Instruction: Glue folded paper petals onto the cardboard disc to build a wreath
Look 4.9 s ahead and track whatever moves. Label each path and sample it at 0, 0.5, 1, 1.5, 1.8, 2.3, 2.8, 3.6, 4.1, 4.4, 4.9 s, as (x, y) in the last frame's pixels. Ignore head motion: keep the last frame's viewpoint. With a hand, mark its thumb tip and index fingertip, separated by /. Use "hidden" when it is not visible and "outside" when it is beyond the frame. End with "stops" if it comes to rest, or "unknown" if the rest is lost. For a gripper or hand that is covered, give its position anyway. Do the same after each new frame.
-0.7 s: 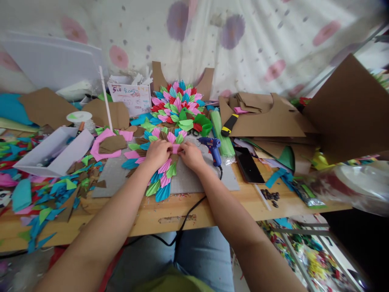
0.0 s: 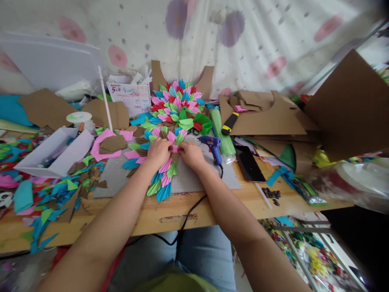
left hand: (170, 149)/(171, 150) (170, 149)/(171, 150) (171, 149)/(172, 149) (171, 150)/(172, 150) (174, 150)/(176, 142) (175, 150)/(175, 139) (175, 146)/(178, 145) (174, 147)/(175, 148) (173, 146)/(168, 149) (171, 146)/(168, 148) (168, 146)/(165, 148)
right hand: (180, 150)/(178, 151) (180, 149)/(178, 150) (180, 149)/(178, 150) (180, 149)/(180, 150) (181, 148)/(179, 149) (186, 144)/(185, 144) (181, 145)/(179, 146) (177, 147)/(177, 149) (178, 146)/(177, 148) stops

